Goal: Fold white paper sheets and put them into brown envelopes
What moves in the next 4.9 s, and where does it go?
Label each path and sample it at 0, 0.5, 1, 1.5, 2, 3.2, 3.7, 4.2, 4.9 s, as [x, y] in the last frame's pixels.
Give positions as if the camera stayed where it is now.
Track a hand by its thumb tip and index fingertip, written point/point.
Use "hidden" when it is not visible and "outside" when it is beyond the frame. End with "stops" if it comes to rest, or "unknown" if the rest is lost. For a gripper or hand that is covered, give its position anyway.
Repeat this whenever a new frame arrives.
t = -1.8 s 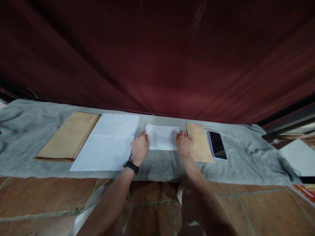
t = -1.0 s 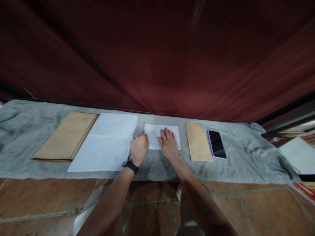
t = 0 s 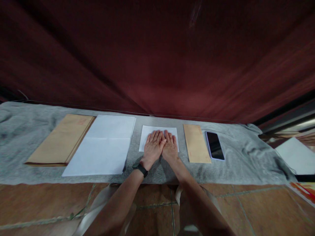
left hand: [164, 141]/[162, 133] [154, 140]/[149, 131] [154, 137]/[153, 129] [154, 137]/[149, 128] [159, 140]/[156, 130] [151, 140]/[147, 131] [152, 141]/[151, 131] [157, 142]/[156, 133] [146, 139]/[143, 132]
right hand: [162, 143]/[162, 134] [170, 141]/[174, 133] [158, 137]/[159, 131] [162, 137]/[167, 129] [171, 139]/[176, 131] [170, 138]/[175, 130] [170, 139]/[173, 130] [166, 136]/[168, 129] [175, 139]/[174, 138]

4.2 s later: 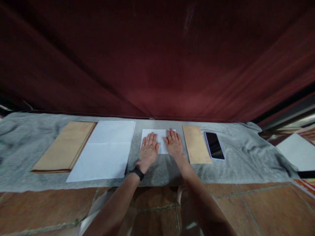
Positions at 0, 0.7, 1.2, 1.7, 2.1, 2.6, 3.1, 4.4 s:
folded white paper sheet: [159, 142] [160, 141] [167, 143] [163, 150] stops
left hand: [157, 144]/[156, 136] [146, 142]/[143, 135] [154, 144]/[147, 137] [153, 156]/[147, 141] [149, 155]/[149, 147] [172, 157]/[167, 144] [157, 153]/[151, 143] [154, 151]/[151, 140]
right hand: [165, 139]/[167, 131] [175, 141]/[174, 140] [172, 154]/[173, 152] [171, 160]/[167, 163] [165, 159]/[167, 147] [169, 160]/[167, 148] [169, 156]/[172, 146] [169, 143]/[173, 135]

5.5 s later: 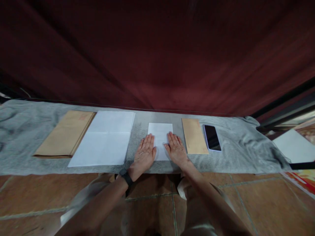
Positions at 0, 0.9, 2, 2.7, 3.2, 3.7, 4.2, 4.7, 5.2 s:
folded white paper sheet: [160, 140] [161, 140] [145, 115] [158, 144] stops
left hand: [154, 148]/[154, 138] [158, 139]/[156, 130] [137, 122]/[138, 124] [168, 155]/[169, 156] [166, 156]/[167, 151] [159, 147]/[162, 136] [157, 143]/[156, 133] [160, 141]/[161, 131] [158, 142]/[159, 132]
right hand: [166, 145]/[168, 135] [166, 139]/[169, 130] [176, 129]/[177, 124] [175, 134]/[172, 128] [167, 138]/[164, 132] [163, 139]/[161, 133] [164, 142]/[166, 132] [164, 138]/[166, 131] [162, 141]/[164, 133]

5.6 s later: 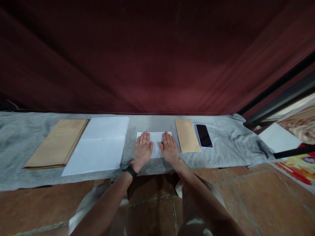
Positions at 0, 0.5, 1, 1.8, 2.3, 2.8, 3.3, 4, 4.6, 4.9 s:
left hand: [151, 143]/[148, 134] [147, 145]/[143, 136] [154, 147]/[155, 137] [154, 145]/[154, 136] [148, 145]/[146, 135] [146, 146]/[144, 136] [147, 146]/[145, 137] [161, 147]/[160, 138] [156, 145]/[158, 136] [155, 143]/[155, 134]
right hand: [160, 143]/[164, 134] [162, 146]/[167, 136] [164, 147]/[169, 137] [158, 144]/[160, 135] [164, 145]/[167, 136] [164, 150]/[166, 139] [159, 153]/[162, 141] [167, 150]/[167, 141] [159, 144]/[159, 137] [160, 144]/[160, 136]

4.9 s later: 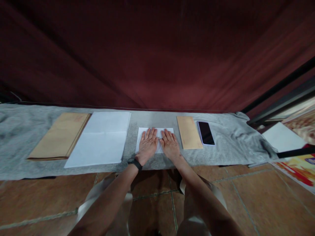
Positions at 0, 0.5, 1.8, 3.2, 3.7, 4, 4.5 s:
folded white paper sheet: [156, 140] [156, 141] [155, 141] [157, 141] [160, 133] [172, 121] [156, 139]
left hand: [156, 139]/[157, 131] [148, 139]/[146, 130] [144, 139]/[140, 131] [148, 141]/[145, 132] [145, 134]/[143, 126] [144, 132]/[142, 124] [148, 135]/[148, 131]
right hand: [161, 140]/[162, 132] [164, 140]/[168, 131] [163, 138]/[167, 130] [172, 139]/[174, 137] [175, 131]/[176, 133] [184, 131]/[181, 127] [160, 156]/[152, 153]

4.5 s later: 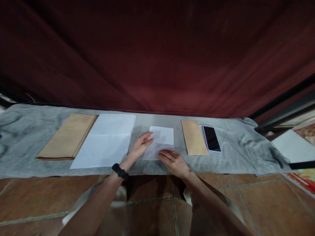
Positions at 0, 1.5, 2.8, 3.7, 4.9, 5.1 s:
left hand: [153, 139]/[153, 134] [153, 148]/[154, 148] [152, 140]/[149, 146] [152, 140]/[150, 144] [151, 139]/[149, 141] [151, 139]/[149, 141]
right hand: [164, 160]/[156, 157] [174, 148]/[175, 154] [174, 138]/[173, 140] [173, 139]/[174, 141] [159, 146]/[161, 137] [160, 146]/[162, 136]

